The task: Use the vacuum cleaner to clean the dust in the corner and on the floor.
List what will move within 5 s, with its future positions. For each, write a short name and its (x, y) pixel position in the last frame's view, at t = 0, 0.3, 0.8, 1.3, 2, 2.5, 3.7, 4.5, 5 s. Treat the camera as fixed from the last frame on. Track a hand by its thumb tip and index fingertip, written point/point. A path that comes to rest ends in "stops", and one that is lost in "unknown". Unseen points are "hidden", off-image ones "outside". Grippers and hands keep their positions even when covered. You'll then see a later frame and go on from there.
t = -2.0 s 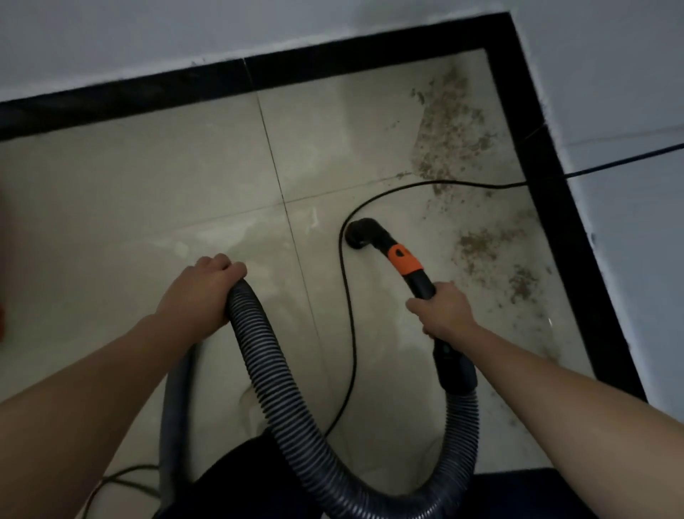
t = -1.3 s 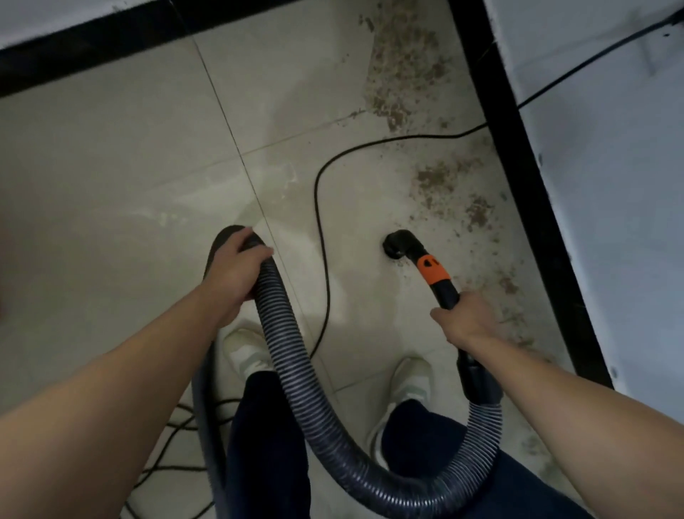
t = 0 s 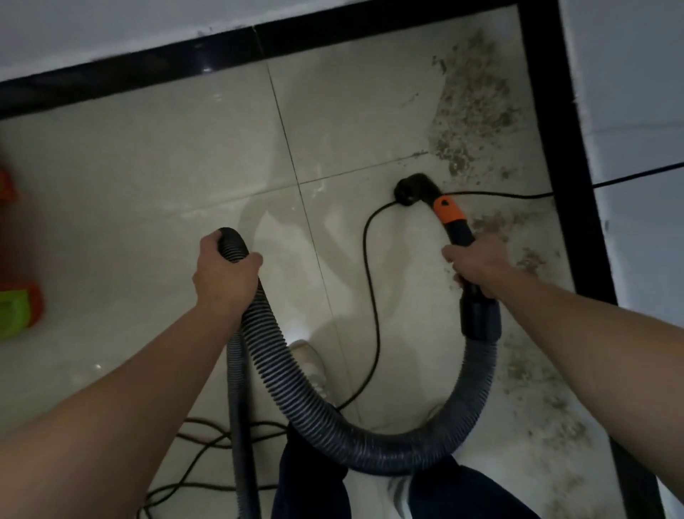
vacuum hose with black and orange nozzle handle: (448, 211) (410, 230) (376, 232) (378, 191) (447, 93) (454, 177) outside outside (394, 88)
left hand: (255, 253)/(219, 230) (254, 246)/(221, 224) (241, 238)/(210, 220) (243, 243)/(207, 227) (268, 205)/(236, 195) (269, 244)/(227, 229) outside outside (425, 79)/(427, 67)
right hand: (443, 254)/(456, 257) (420, 276)/(429, 278) (386, 282)/(398, 281) (391, 238)/(404, 234) (441, 140)/(456, 143) (461, 228)/(468, 231) outside (654, 426)/(682, 413) (517, 481)/(569, 477)

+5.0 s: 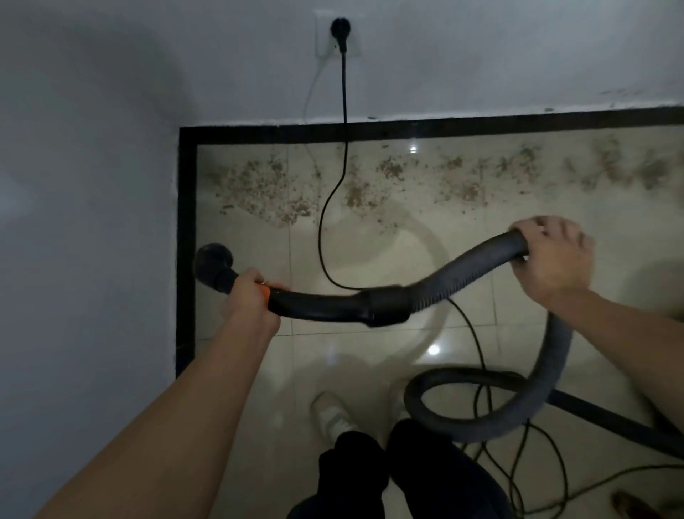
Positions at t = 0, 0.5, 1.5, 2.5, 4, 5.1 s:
vacuum hose with black and orange nozzle handle: (271, 299) (300, 264) (182, 99) (209, 280) (319, 307) (221, 248)
black power cord: (351, 288) (351, 288) (351, 288) (351, 288) (359, 297) (335, 266)
left hand: (271, 281)/(267, 282) (306, 251)/(300, 256) (203, 122)/(195, 117) (220, 276)/(213, 278) (328, 315)/(320, 310) (231, 239)/(227, 243)
right hand: (514, 266)/(516, 236) (485, 226)/(512, 225) (358, 343)/(352, 321) (481, 345)/(481, 331) (361, 281)/(365, 272) (286, 303)/(284, 278)

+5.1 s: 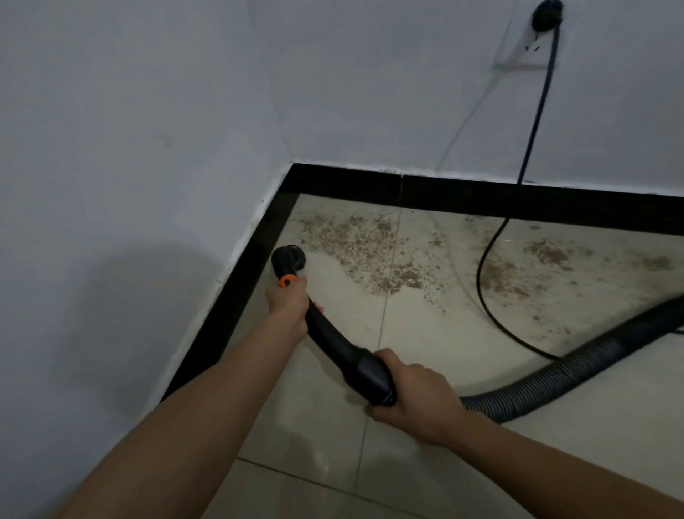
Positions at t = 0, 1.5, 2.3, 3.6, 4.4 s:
vacuum hose with black and orange nozzle handle: (289, 281) (297, 255) (316, 282) (400, 374) (520, 368)
left hand: (305, 278)/(295, 288) (307, 261)/(307, 266) (282, 354)/(268, 332) (292, 353)/(280, 335) (316, 356)/(304, 345)
right hand: (364, 409)/(369, 359) (326, 356)/(349, 329) (367, 340)/(381, 327) (450, 456)/(468, 447) (547, 436)/(581, 428)

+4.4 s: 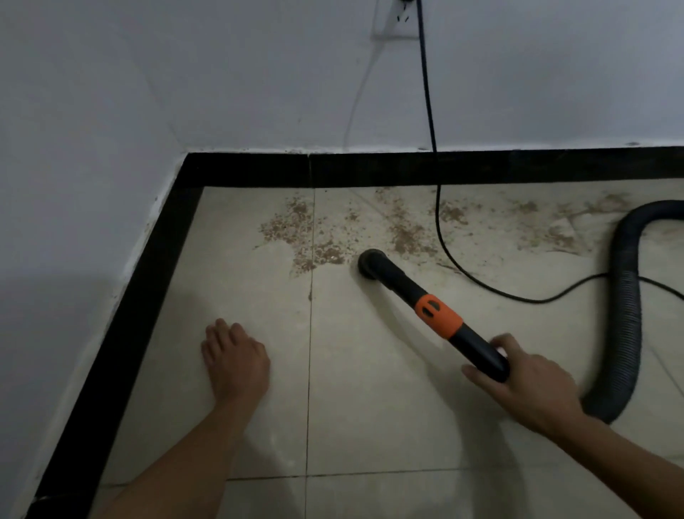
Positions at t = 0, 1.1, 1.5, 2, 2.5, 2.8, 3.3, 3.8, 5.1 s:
vacuum hose with black and orange nozzle handle: (438, 316) (409, 247) (405, 312) (391, 299) (406, 304) (392, 318) (364, 251) (335, 236) (411, 278)
left hand: (250, 352)/(236, 344) (250, 342)/(235, 337) (250, 345)/(235, 336) (250, 345)/(235, 335) (246, 345)/(234, 333) stops
right hand: (466, 368)/(490, 354) (427, 290)/(439, 284) (441, 357)/(451, 349) (423, 344)/(433, 336) (440, 355)/(445, 346) (428, 366)/(435, 357) (387, 297)/(394, 292) (362, 279)/(370, 276) (432, 331)/(436, 322)

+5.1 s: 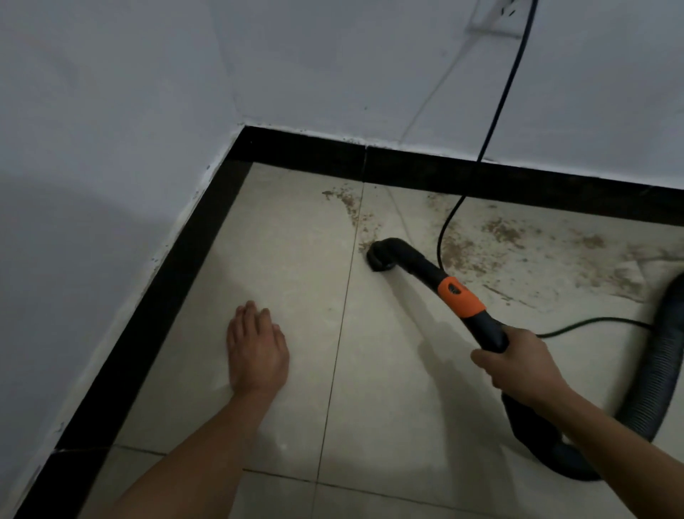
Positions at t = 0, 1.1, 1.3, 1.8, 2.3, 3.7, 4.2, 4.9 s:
vacuum hose with black and orange nozzle handle: (461, 297) (440, 239) (427, 233) (405, 211) (391, 193) (314, 220) (400, 206) (448, 289)
right hand: (474, 359)/(481, 350) (441, 294)/(450, 295) (430, 286)/(440, 287) (408, 260)/(418, 257) (399, 244)/(406, 241) (336, 262)/(344, 254) (427, 244)/(435, 234) (480, 341)/(487, 334)

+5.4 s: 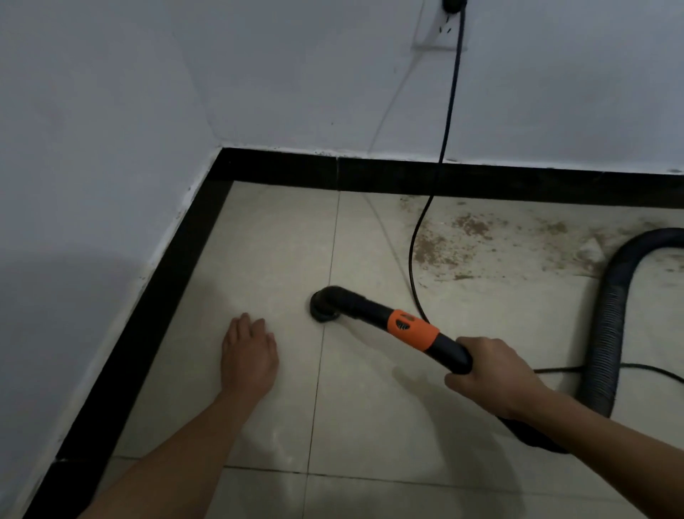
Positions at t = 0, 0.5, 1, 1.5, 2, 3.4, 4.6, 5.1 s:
vacuum hose with black and orange nozzle handle: (413, 331) (549, 393) (531, 331) (465, 255) (541, 339) (534, 401) (443, 214) (506, 228)
left hand: (266, 336)/(257, 323) (348, 318)/(343, 303) (347, 324)/(343, 308) (323, 327)/(316, 311) (321, 329)/(315, 314) (342, 326)/(334, 309) (365, 317)/(357, 301) (362, 319)/(356, 299)
right hand: (449, 378)/(458, 371) (592, 459)/(608, 458) (547, 388)/(562, 388) (477, 305)/(487, 299) (579, 401)/(585, 395) (574, 465)/(588, 462) (446, 259)/(452, 258) (509, 283)/(516, 282)

